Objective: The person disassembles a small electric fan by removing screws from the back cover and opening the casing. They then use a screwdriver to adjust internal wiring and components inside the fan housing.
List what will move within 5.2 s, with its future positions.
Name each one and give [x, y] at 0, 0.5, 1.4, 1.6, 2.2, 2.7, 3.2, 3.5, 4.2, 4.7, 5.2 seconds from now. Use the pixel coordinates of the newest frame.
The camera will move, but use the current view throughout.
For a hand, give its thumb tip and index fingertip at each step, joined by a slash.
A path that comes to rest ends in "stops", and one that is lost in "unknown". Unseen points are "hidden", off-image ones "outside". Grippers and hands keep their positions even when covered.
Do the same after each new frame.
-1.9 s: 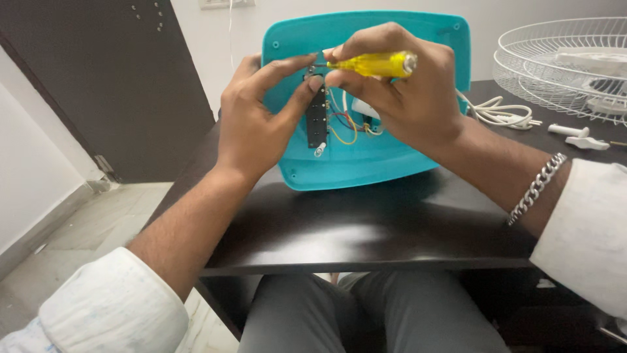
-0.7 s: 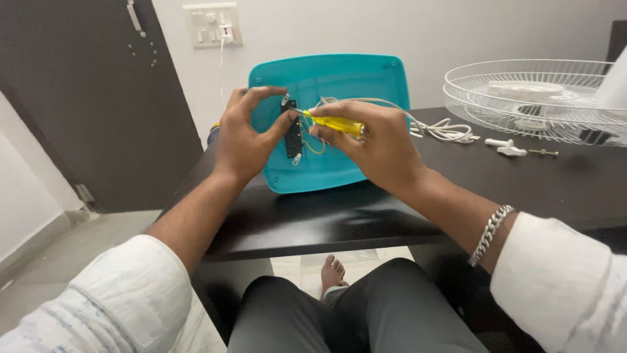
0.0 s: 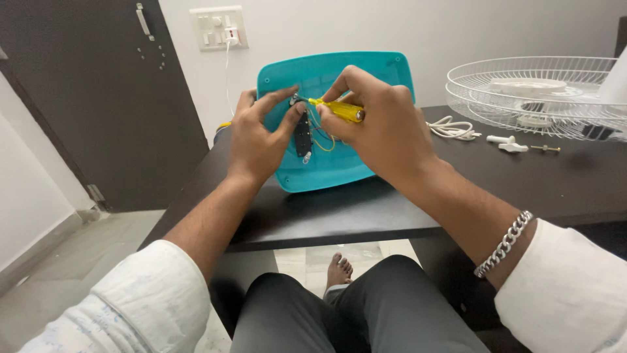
yellow screwdriver: [335, 108] [328, 108] [310, 85] [302, 87] [287, 86] [269, 85] [275, 85] [275, 93] [286, 99] [279, 99] [287, 104]
left hand: [303, 108]/[293, 89] [302, 104]/[295, 89] [295, 116]/[267, 66] [301, 127]/[292, 83] [295, 101]/[289, 85] [274, 88]/[272, 71] [281, 87]/[283, 70] [286, 94]/[295, 70] [298, 107]/[306, 83] [296, 111]/[291, 75] [296, 112]/[307, 76]
right hand: [317, 109]/[334, 98] [308, 112]/[325, 98] [291, 100]/[303, 85] [289, 100]/[297, 81] [298, 108]/[294, 66] [335, 66]/[346, 60] [338, 68]/[350, 69] [339, 68]/[348, 66] [339, 69]/[348, 67] [348, 68]/[354, 62] [348, 69]/[355, 62]

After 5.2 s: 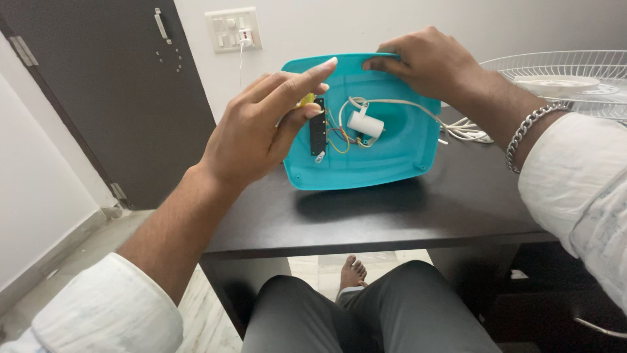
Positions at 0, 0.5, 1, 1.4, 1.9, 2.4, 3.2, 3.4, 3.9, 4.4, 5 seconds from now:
yellow screwdriver: [307, 100] [294, 88] [346, 84] [399, 135] [418, 125] [425, 113] [402, 103] [397, 105] [393, 102] [378, 99] [382, 97]
teal plastic fan base: [362, 121] [360, 120] [360, 121] [360, 121] [360, 121] [352, 123] [349, 125] [350, 125] [351, 125] [345, 125] [346, 125]
left hand: [315, 108]/[329, 69] [314, 97]/[319, 61] [347, 114]/[355, 112] [394, 130]/[387, 94] [378, 119]/[393, 64] [361, 131]/[358, 107] [364, 116]/[356, 103] [362, 118]/[357, 104] [365, 118]/[364, 97] [358, 111]/[356, 100] [355, 111]/[355, 102]
right hand: [369, 64]/[376, 57] [369, 68]/[379, 60] [386, 66]/[366, 98] [413, 108]/[384, 133] [430, 111]/[404, 124] [415, 119]/[413, 98] [385, 111]/[395, 96] [379, 113]/[390, 100] [375, 116]/[393, 96] [357, 116]/[371, 88] [380, 134]/[362, 122]

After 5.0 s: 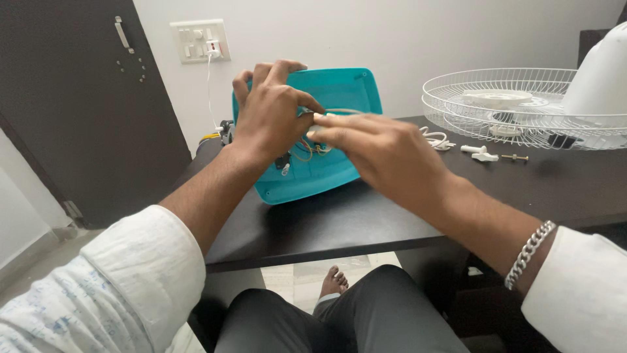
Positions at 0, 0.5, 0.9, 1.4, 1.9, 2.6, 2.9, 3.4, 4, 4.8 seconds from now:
right hand: [336, 142]/[318, 131] [343, 112]/[338, 91] [337, 120]/[329, 88] [340, 108]/[352, 82] [335, 120]/[339, 97] [331, 122]/[319, 90] [337, 119]/[345, 94] [342, 112]/[341, 88] [332, 118]/[336, 91] [340, 123]/[339, 86]

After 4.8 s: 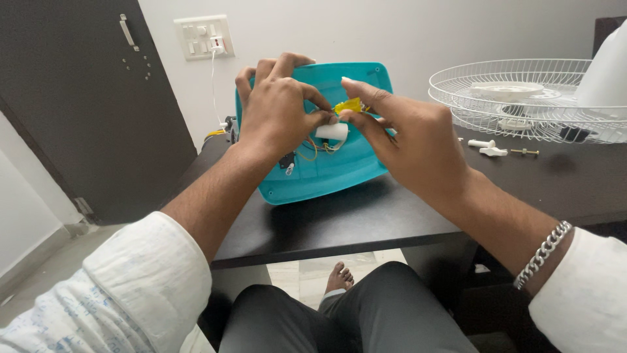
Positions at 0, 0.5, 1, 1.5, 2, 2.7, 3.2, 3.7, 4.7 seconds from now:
right hand: [347, 119]/[346, 80] [346, 118]/[345, 82] [353, 114]/[340, 83] [341, 118]/[336, 84] [360, 109]/[339, 81] [339, 107]/[348, 81] [340, 115]/[331, 99] [342, 107]/[350, 82] [352, 115]/[348, 94]

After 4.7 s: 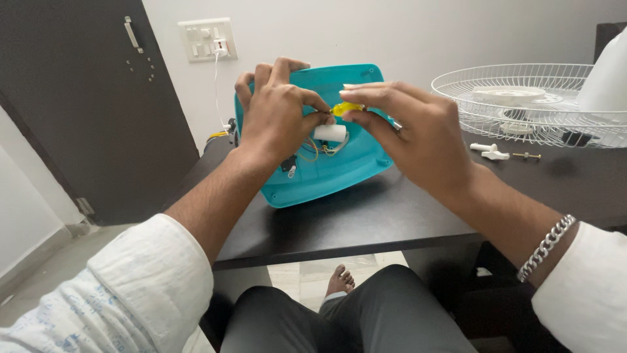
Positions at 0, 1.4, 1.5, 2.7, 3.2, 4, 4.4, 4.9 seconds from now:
right hand: [352, 118]/[347, 97] [342, 123]/[339, 80] [339, 119]/[332, 88] [345, 127]/[344, 91] [349, 121]/[344, 80] [344, 120]/[335, 84] [346, 109]/[331, 86] [345, 107]/[341, 75]

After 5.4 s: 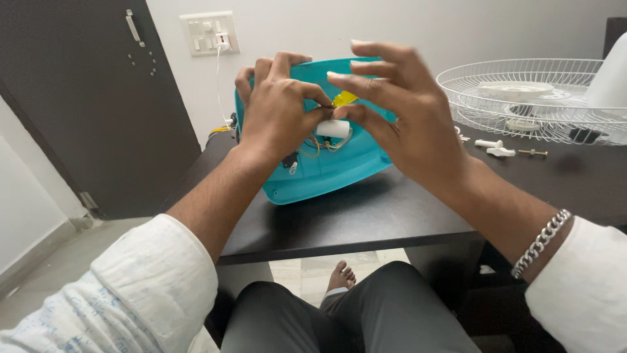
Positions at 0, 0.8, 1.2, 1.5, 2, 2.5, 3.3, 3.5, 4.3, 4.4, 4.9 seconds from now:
yellow screwdriver: [345, 99] [339, 108] [339, 103] [340, 98] [340, 106] [355, 98] [379, 113] [380, 106] [489, 147] [510, 157] [620, 199]
small dark metal fastener: hidden hidden hidden hidden hidden hidden [331, 109] [340, 104] [450, 150] [464, 158] [426, 157]
left hand: [335, 115]/[327, 106] [333, 115]/[329, 101] [332, 117]/[323, 108] [333, 117]/[323, 106] [329, 117]/[324, 107] [334, 117]/[322, 106] [332, 120]/[318, 109] [335, 113]/[325, 104] [456, 151]/[461, 100] [464, 162]/[475, 111] [423, 168]/[419, 145]
right hand: [346, 114]/[337, 81] [343, 124]/[329, 100] [337, 116]/[334, 85] [342, 110]/[337, 73] [340, 122]/[333, 94] [359, 102]/[350, 88] [352, 114]/[345, 104] [351, 111]/[352, 96] [454, 147]/[443, 156] [472, 161]/[461, 166] [564, 202]/[564, 203]

